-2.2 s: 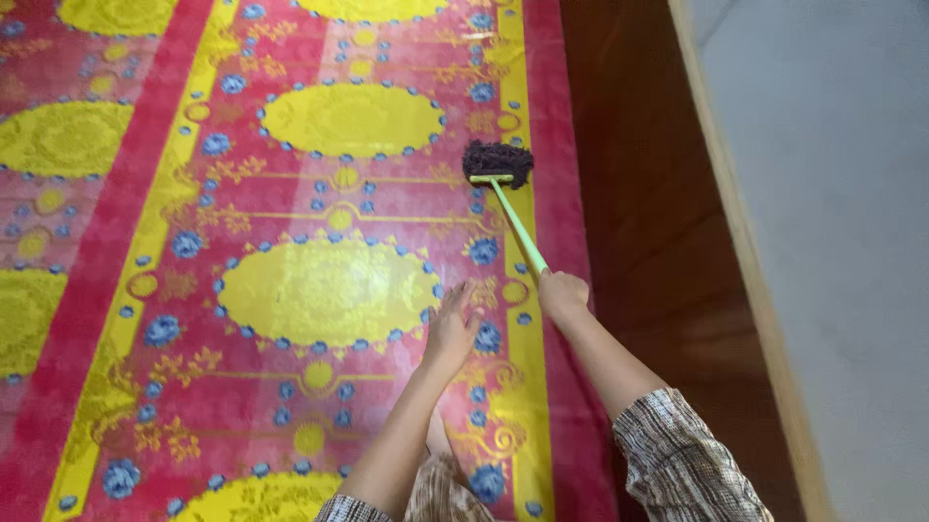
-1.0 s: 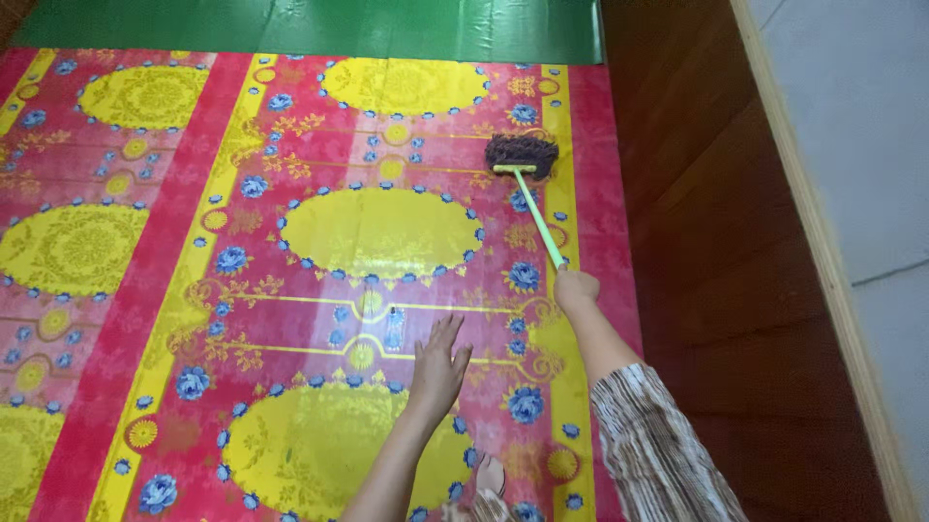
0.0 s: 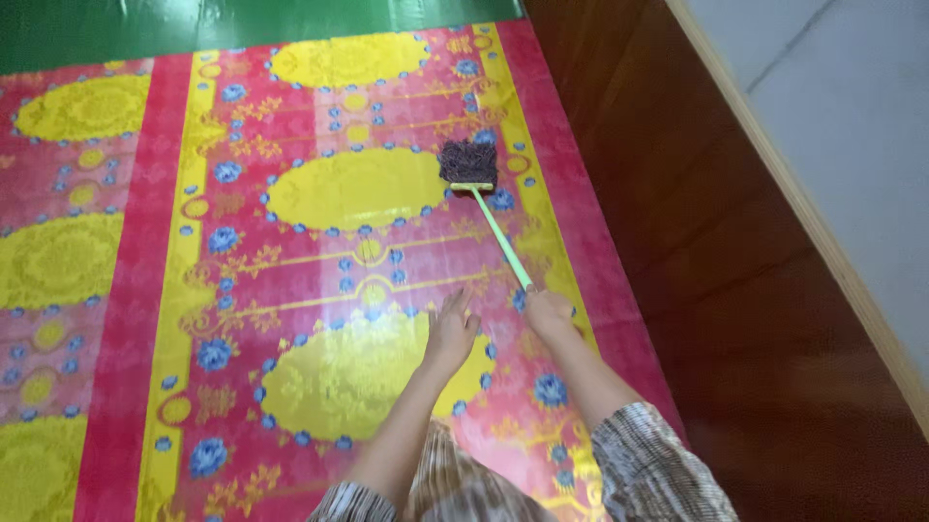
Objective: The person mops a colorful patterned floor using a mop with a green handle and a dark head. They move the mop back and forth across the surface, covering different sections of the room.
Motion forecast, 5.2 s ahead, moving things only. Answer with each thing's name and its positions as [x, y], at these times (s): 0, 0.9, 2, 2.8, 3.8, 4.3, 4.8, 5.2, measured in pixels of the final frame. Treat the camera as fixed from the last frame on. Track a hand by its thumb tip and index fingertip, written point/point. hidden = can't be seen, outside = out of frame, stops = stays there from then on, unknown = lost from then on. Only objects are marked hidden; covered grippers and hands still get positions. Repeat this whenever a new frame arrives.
mop with green handle and dark head: [482, 203] [461, 209] [448, 137] [413, 214] [407, 232] [401, 212] [412, 187] [402, 134]
left hand: [477, 316]/[468, 285] [456, 306]/[446, 280] [420, 281]/[411, 261] [423, 284]/[413, 259] [399, 267]/[392, 241] [402, 275]/[397, 255] [385, 286]/[378, 265] [373, 287]/[365, 269]
right hand: [530, 293]/[534, 295] [526, 276]/[528, 279] [485, 225]/[488, 222] [478, 272]/[481, 273] [476, 241]/[477, 240] [462, 269]/[465, 269] [461, 287]/[468, 283] [453, 228]/[459, 226]

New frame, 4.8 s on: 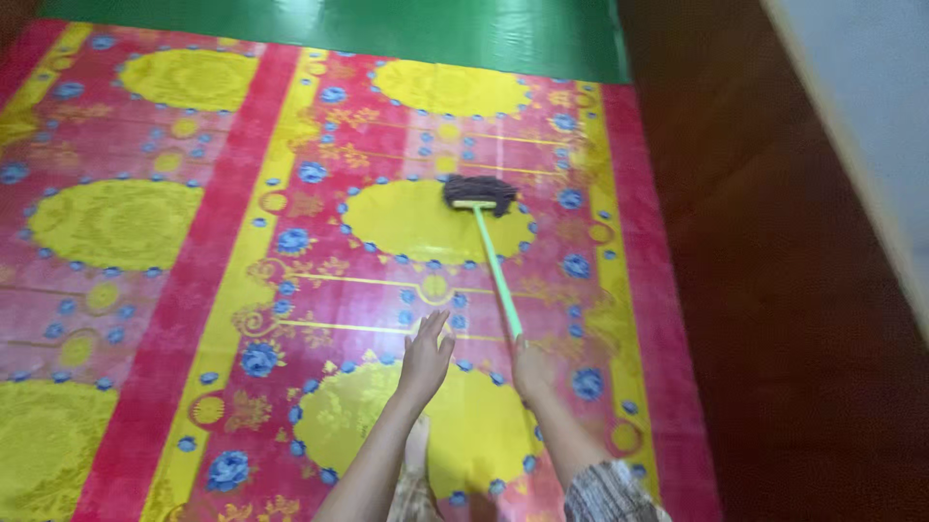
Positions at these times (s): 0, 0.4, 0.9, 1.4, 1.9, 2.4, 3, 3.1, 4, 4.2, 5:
mop with green handle and dark head: [482, 223] [478, 164] [474, 175] [436, 252] [444, 208] [451, 156] [448, 216] [447, 226] [434, 317] [428, 327] [426, 408]
left hand: [451, 333]/[444, 308] [441, 334]/[432, 311] [435, 342]/[429, 315] [447, 357]/[442, 328] [433, 347]/[428, 319] [405, 309]/[400, 285] [395, 349]/[390, 319] [392, 364]/[386, 334] [346, 504]/[343, 462] [360, 516]/[359, 475] outside
right hand: [517, 338]/[523, 333] [515, 271]/[520, 269] [494, 285]/[500, 284] [490, 383]/[489, 366] [485, 317]/[491, 318] [478, 251]/[485, 259] [478, 327]/[484, 326] [482, 335]/[486, 336] [473, 458]/[477, 429] [474, 472]/[482, 458] outside

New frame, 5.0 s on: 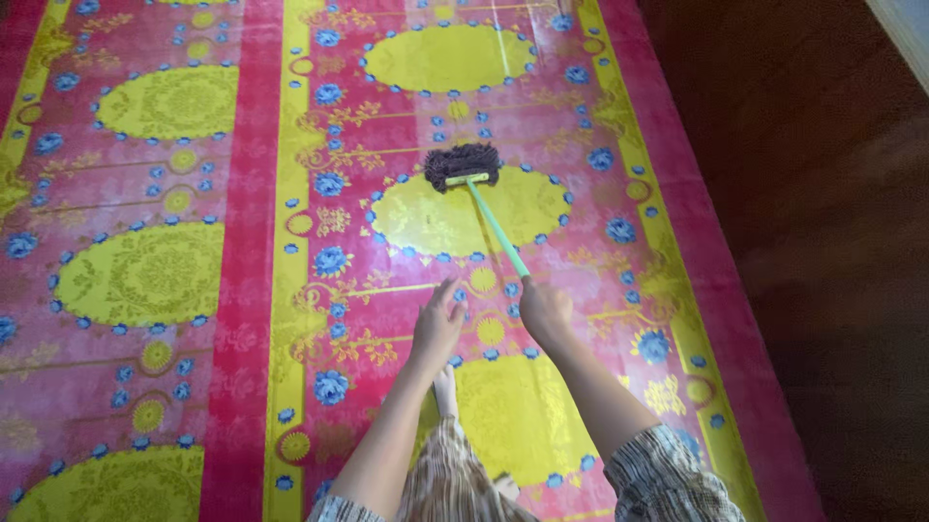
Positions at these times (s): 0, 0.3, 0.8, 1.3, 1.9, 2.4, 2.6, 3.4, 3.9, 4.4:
mop with green handle and dark head: [478, 196] [476, 166] [482, 123] [528, 190] [529, 177] [519, 121] [520, 114] [579, 175] [581, 139] [570, 101]
left hand: [464, 303]/[455, 276] [452, 313]/[442, 288] [450, 292]/[444, 271] [531, 312]/[528, 283] [530, 288]/[524, 260] [485, 257]/[477, 236] [494, 252]/[487, 231] [582, 260]/[575, 235] [577, 260]/[570, 233] [559, 225]/[550, 206]
right hand: [528, 291]/[527, 285] [523, 260]/[522, 258] [536, 219]/[533, 216] [603, 281]/[603, 279] [573, 270]/[575, 268] [546, 207]/[549, 206] [549, 206]/[551, 205] [646, 256]/[644, 251] [623, 232]/[622, 228] [599, 191]/[599, 189]

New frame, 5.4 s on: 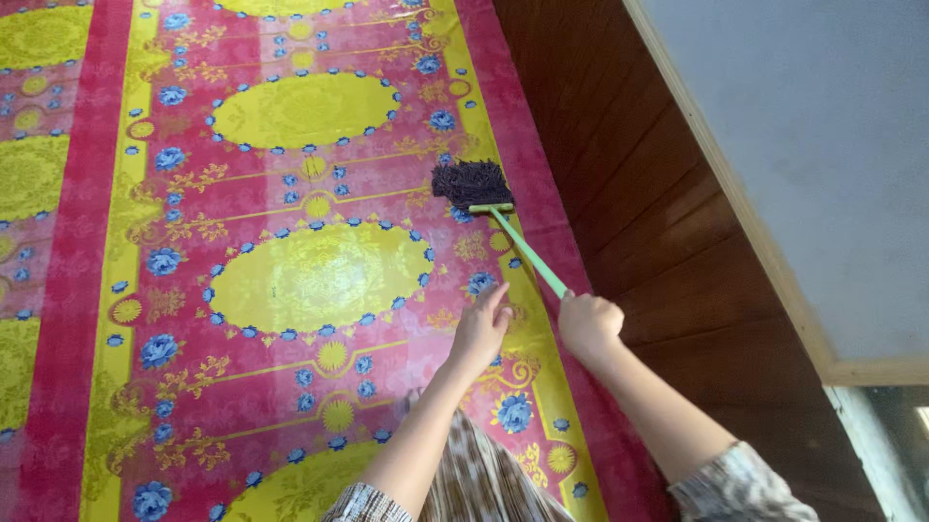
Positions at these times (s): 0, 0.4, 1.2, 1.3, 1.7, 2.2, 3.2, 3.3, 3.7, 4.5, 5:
mop with green handle and dark head: [504, 222] [502, 172] [493, 140] [487, 147] [461, 144] [365, 165] [289, 163] [283, 154] [273, 104] [257, 84] [200, 152]
left hand: [507, 308]/[503, 281] [480, 310]/[474, 286] [434, 273]/[429, 249] [436, 277]/[428, 255] [407, 320]/[398, 292] [348, 350]/[336, 323] [224, 301]/[218, 279] [217, 284]/[210, 262] [190, 225]/[188, 204] [182, 220]/[186, 200] [177, 249]/[182, 224]
right hand: [574, 308]/[575, 301] [557, 293]/[556, 274] [522, 258]/[530, 260] [518, 260]/[524, 263] [511, 236]/[513, 239] [439, 268]/[444, 273] [370, 271]/[366, 249] [362, 263]/[358, 243] [342, 213]/[343, 199] [315, 193]/[324, 192] [278, 243]/[287, 238]

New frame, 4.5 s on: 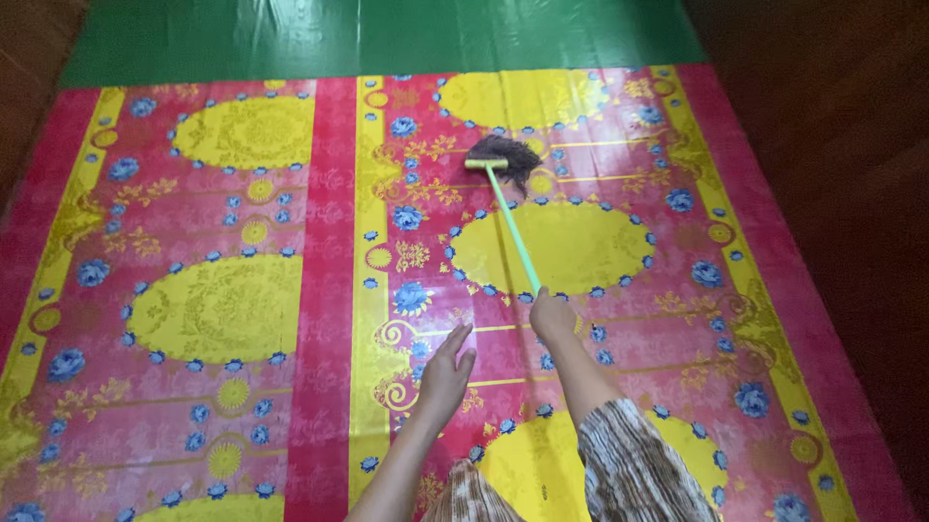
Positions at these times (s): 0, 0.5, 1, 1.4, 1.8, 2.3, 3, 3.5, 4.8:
mop with green handle and dark head: [495, 184] [474, 268] [457, 275] [463, 204] [469, 163] [453, 233] [418, 301] [425, 193] [369, 294]
left hand: [473, 351]/[468, 325] [479, 391]/[477, 358] [457, 391]/[455, 360] [426, 370]/[422, 343] [411, 350]/[407, 325] [422, 395]/[419, 366] [420, 406]/[418, 375] [375, 376]/[371, 350] [362, 403]/[362, 373]
right hand: [542, 300]/[545, 297] [557, 379]/[557, 369] [556, 386]/[547, 369] [523, 303]/[522, 299] [507, 264]/[509, 262] [499, 351]/[499, 336] [509, 412]/[502, 389] [482, 293]/[482, 286] [442, 404]/[440, 389]

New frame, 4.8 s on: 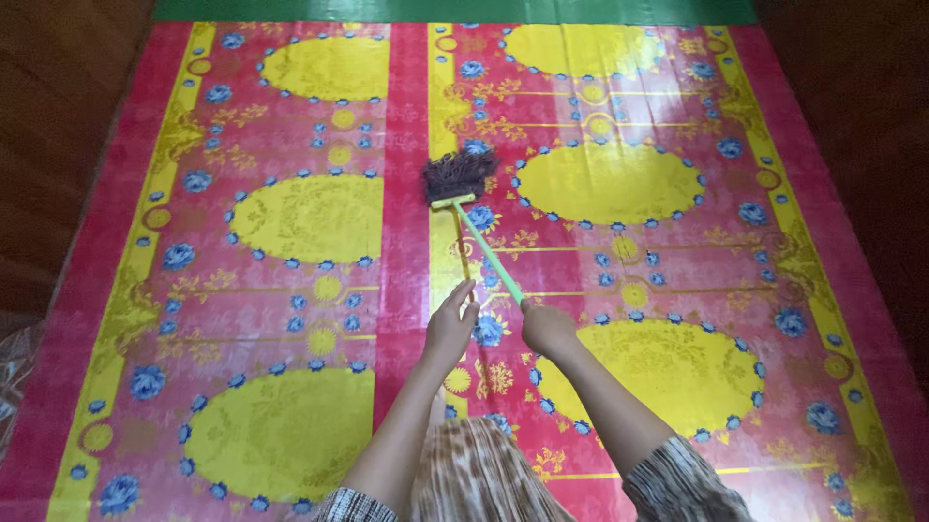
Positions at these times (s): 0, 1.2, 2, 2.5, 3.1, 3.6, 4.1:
mop with green handle and dark head: [466, 218] [469, 139] [471, 252] [474, 271] [463, 332] [466, 281] [470, 197]
left hand: [475, 302]/[471, 279] [421, 289]/[413, 268] [412, 392]/[405, 358] [409, 442]/[405, 407] [443, 454]/[444, 423] [415, 445]/[418, 421] [384, 399]/[387, 380]
right hand: [535, 316]/[528, 307] [505, 251]/[507, 246] [508, 363]/[517, 353] [514, 408]/[513, 382] [537, 428]/[534, 415] [510, 377]/[511, 369] [505, 306]/[507, 303]

